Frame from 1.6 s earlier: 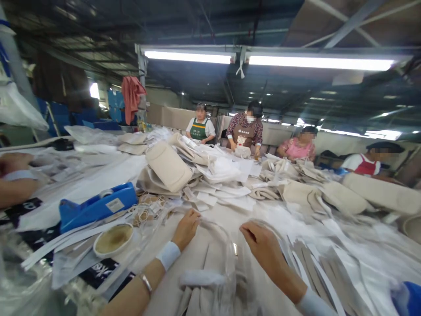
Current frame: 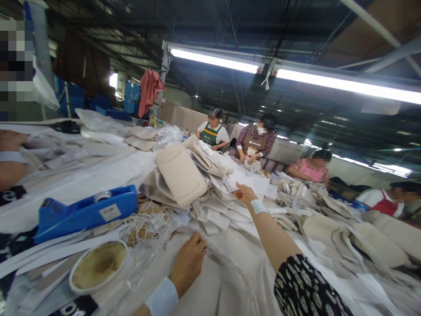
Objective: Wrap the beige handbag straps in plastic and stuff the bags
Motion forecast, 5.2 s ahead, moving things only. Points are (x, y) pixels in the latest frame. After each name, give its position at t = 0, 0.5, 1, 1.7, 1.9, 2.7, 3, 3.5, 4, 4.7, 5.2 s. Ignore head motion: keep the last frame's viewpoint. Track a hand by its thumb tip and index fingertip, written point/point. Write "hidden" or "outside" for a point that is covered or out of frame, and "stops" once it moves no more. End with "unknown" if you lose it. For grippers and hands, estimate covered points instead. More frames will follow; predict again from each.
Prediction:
white foam sheet: (250, 183) hidden hidden outside hidden hidden hidden hidden hidden hidden hidden
clear plastic strap sleeve: (299, 280) (299, 280) (299, 280) (299, 280) (299, 280) (299, 280) (299, 280) (318, 311) (301, 283) (358, 244) (379, 238)
left hand: (203, 249)/(208, 253) (202, 249)/(207, 254) (202, 248)/(207, 254) outside outside outside outside outside outside outside outside/(302, 311)

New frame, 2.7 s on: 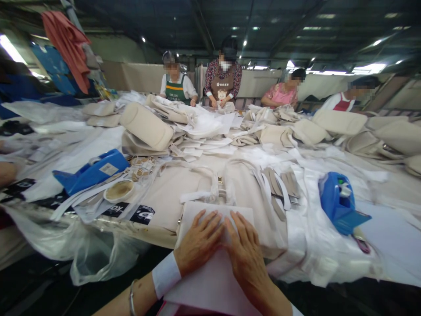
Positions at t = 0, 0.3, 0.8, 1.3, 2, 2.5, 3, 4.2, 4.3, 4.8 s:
white foam sheet: (214, 259) (214, 246) (223, 238) (217, 229) (215, 243) (224, 256) stops
clear plastic strap sleeve: (250, 167) (250, 167) (257, 172) (254, 168) (275, 127) (279, 113) (288, 116) (250, 195) (249, 193) (242, 194)
left hand: (219, 242)/(226, 225) (220, 224)/(230, 215) (223, 217)/(233, 215) (222, 216)/(232, 216) (226, 222)/(235, 215) (233, 170)/(231, 166) (229, 169)/(226, 172) (264, 223)/(267, 231) (259, 219)/(262, 229) (250, 206)/(252, 214)
right hand: (232, 240)/(227, 221) (229, 240)/(225, 219) (261, 185)/(257, 181) (255, 167)/(256, 167) (275, 133)/(276, 132) (301, 126)/(296, 116) unknown

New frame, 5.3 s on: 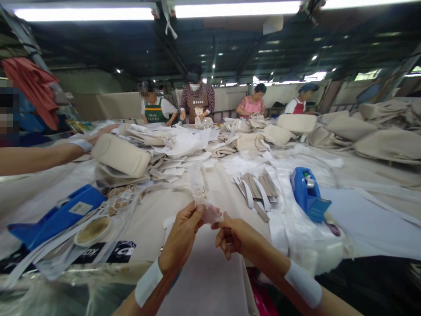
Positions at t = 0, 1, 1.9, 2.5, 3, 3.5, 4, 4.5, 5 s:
clear plastic strap sleeve: (201, 195) (205, 203) (209, 194) (205, 200) (206, 205) (200, 207) (206, 219) (210, 231) (213, 240)
left hand: (207, 204)/(214, 207) (205, 216)/(212, 207) (206, 217)/(207, 204) (208, 212)/(213, 202) (210, 230)/(211, 214) (208, 225)/(212, 215) (209, 231)/(211, 216) (209, 236)/(217, 224) (217, 245)/(216, 228)
right hand: (220, 214)/(212, 231) (217, 222)/(211, 231) (211, 217)/(214, 227) (207, 226)/(203, 226) (209, 231)/(209, 235) (201, 243)/(201, 231) (206, 248)/(203, 240) (208, 256)/(200, 257) (210, 265)/(205, 265)

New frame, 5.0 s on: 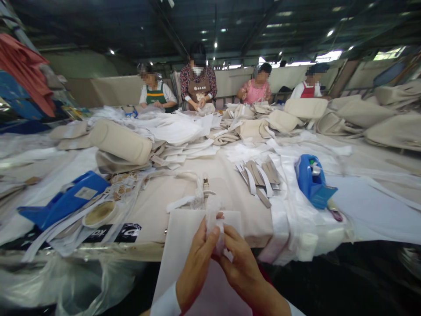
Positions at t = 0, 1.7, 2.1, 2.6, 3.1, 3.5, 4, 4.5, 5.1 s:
right hand: (213, 247)/(207, 246) (215, 243)/(219, 247) (217, 243)/(216, 247) (218, 243)/(213, 244) (224, 242)/(219, 245) (223, 239)/(217, 241) (223, 242)/(216, 246) (234, 228)/(228, 234) (230, 212)/(229, 214)

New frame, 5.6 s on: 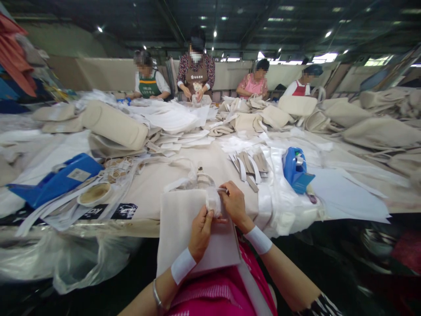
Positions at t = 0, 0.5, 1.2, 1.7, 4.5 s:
clear plastic strap sleeve: (213, 202) (213, 201) (215, 200) (209, 212) hidden
beige handbag strap: (253, 290) (257, 303) (237, 258) (224, 233) hidden
left hand: (213, 210)/(216, 211) (214, 207)/(217, 212) (215, 204)/(216, 209) (213, 221)/(215, 221) unknown
right hand: (223, 191)/(220, 190) (250, 271)/(238, 267) (235, 256)/(228, 257) (222, 249)/(218, 249) (245, 157)/(246, 152)

